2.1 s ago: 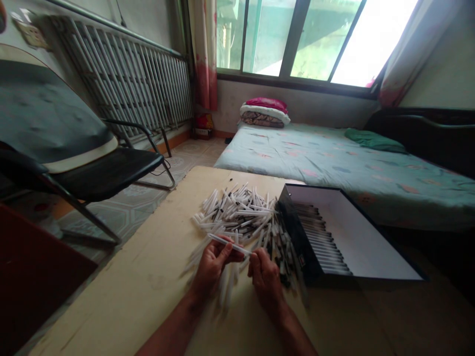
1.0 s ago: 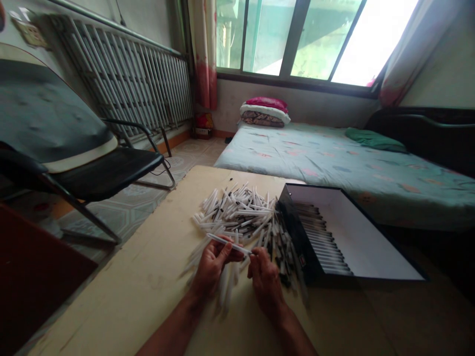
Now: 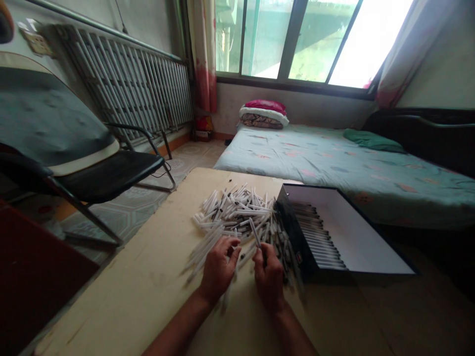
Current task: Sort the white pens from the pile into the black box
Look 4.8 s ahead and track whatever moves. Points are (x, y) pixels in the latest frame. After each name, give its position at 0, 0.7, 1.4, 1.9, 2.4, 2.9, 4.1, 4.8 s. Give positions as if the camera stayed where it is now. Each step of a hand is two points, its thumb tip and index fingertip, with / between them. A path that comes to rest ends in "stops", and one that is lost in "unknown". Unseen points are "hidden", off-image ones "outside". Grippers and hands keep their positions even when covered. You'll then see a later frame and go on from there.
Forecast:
white pen: (255, 235) (262, 238) (260, 237) (244, 243) (226, 252) (223, 252) (304, 207) hidden
left hand: (240, 248)/(242, 244) (244, 239)/(247, 236) (245, 237)/(248, 241) (225, 234)/(224, 231) (211, 232)/(213, 236) (215, 233)/(216, 242) (193, 229)/(198, 226) (198, 231)/(202, 228)
right hand: (260, 252)/(255, 248) (266, 251)/(262, 244) (265, 252)/(260, 248) (253, 258)/(248, 254) (236, 267)/(232, 263) (231, 265)/(228, 265) (320, 210)/(315, 211) (290, 208)/(287, 208)

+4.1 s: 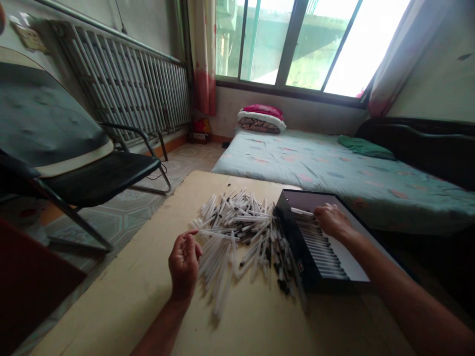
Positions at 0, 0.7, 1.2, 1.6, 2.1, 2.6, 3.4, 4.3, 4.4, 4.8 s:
white pen: hidden hidden (233, 254) (227, 260) (206, 244) (207, 245) (213, 243) stops
left hand: (193, 237)/(198, 233) (199, 238)/(202, 236) (225, 252)/(227, 250) (229, 252)/(228, 253) (209, 237)/(209, 244) (212, 239)/(212, 245) (207, 239)/(207, 240) stops
right hand: (321, 216)/(316, 217) (292, 215)/(289, 215) (236, 267)/(239, 270) (229, 268)/(231, 272) (250, 222)/(245, 223) (242, 224)/(238, 225) (249, 256)/(247, 255) (256, 243)/(252, 244) (254, 245)/(250, 249) (250, 245)/(250, 246)

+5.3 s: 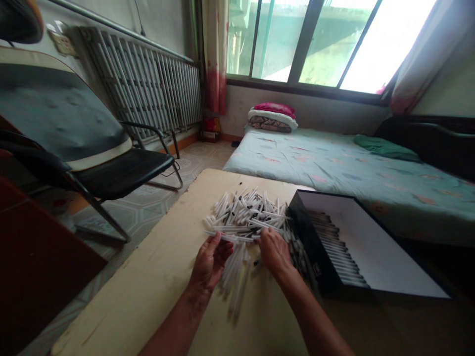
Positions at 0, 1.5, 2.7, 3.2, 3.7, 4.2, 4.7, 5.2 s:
white pen: (229, 237) (234, 243) (235, 244) (236, 245) (236, 245) (237, 245) (242, 244) (272, 237)
left hand: (223, 234)/(222, 235) (238, 242)/(235, 241) (240, 243)/(236, 242) (241, 244)/(237, 243) (240, 243)/(237, 243) (242, 245)/(238, 244) (250, 252)/(248, 246) (257, 242)/(259, 237)
right hand: (262, 239)/(261, 241) (255, 255)/(256, 254) (258, 258)/(254, 263) (257, 259)/(253, 258) (259, 259)/(253, 260) (258, 260)/(253, 265) (257, 260)/(251, 250) (275, 253)/(270, 250)

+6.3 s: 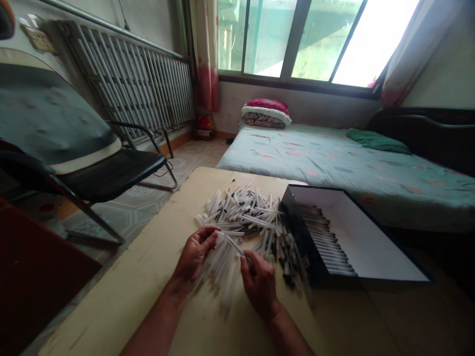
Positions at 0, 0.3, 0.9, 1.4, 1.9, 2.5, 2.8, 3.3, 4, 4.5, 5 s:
white pen: (236, 247) (233, 248) (233, 248) (234, 248) (314, 202) (314, 214) hidden hidden hidden hidden hidden
white pen: hidden hidden hidden hidden hidden hidden hidden hidden (242, 257) (215, 232) (215, 233)
left hand: (220, 236)/(219, 230) (217, 232)/(217, 230) (226, 236)/(224, 235) (227, 235)/(226, 235) (209, 232)/(206, 221) (206, 230)/(205, 222) (207, 230)/(206, 223) (224, 242)/(225, 233) (238, 255)/(248, 244) (220, 233)/(219, 229) (217, 230)/(216, 231)
right hand: (244, 260)/(239, 258) (242, 261)/(238, 261) (241, 260)/(236, 264) (240, 255)/(232, 267) (320, 217)/(314, 214) (323, 221)/(318, 224) (323, 210)/(320, 212) (262, 264)/(260, 262) (250, 273)/(246, 274) (254, 232)/(248, 231) (268, 241)/(264, 244)

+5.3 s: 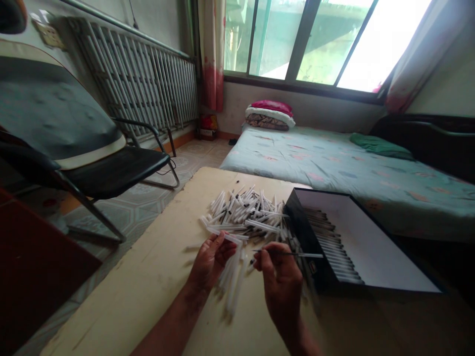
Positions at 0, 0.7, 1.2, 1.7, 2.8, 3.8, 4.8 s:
white pen: (225, 235) (228, 236) (227, 235) (227, 236) (227, 237) (234, 242) (235, 244)
thin pen refill: (291, 254) (262, 249) hidden hidden hidden hidden hidden
left hand: (226, 235)/(224, 235) (226, 237)/(226, 237) (222, 238)/(223, 236) (222, 236)/(223, 235) (223, 235)/(224, 235) (238, 242)/(234, 240) (240, 244)/(235, 242)
right hand: (264, 253)/(263, 251) (262, 250)/(264, 247) (282, 247)/(280, 247) (273, 255)/(269, 251) (278, 247)/(270, 249) (256, 258)/(255, 253) (260, 257)/(256, 260)

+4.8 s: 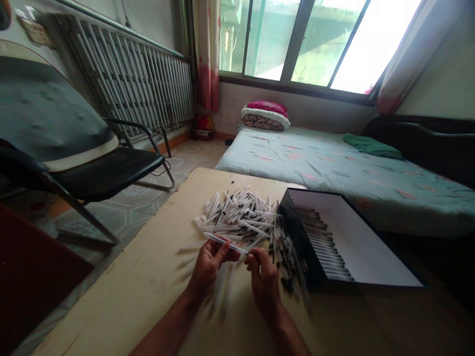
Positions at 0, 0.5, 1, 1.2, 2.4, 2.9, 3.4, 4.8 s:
white pen: (228, 245) (230, 246) (230, 246) (230, 246) (256, 240) (273, 238) (268, 239) (233, 250)
left hand: (233, 245)/(229, 243) (232, 245)/(230, 244) (232, 245)/(229, 244) (232, 245)/(229, 244) (234, 249)/(234, 242) (249, 262)/(251, 260) (248, 245)/(249, 244) (225, 238)/(222, 236)
right hand: (253, 257)/(249, 260) (252, 258)/(248, 270) (251, 259)/(247, 265) (250, 259)/(247, 267) (260, 255)/(254, 251) (271, 252)/(267, 246) (269, 255)/(262, 252) (240, 265)/(236, 270)

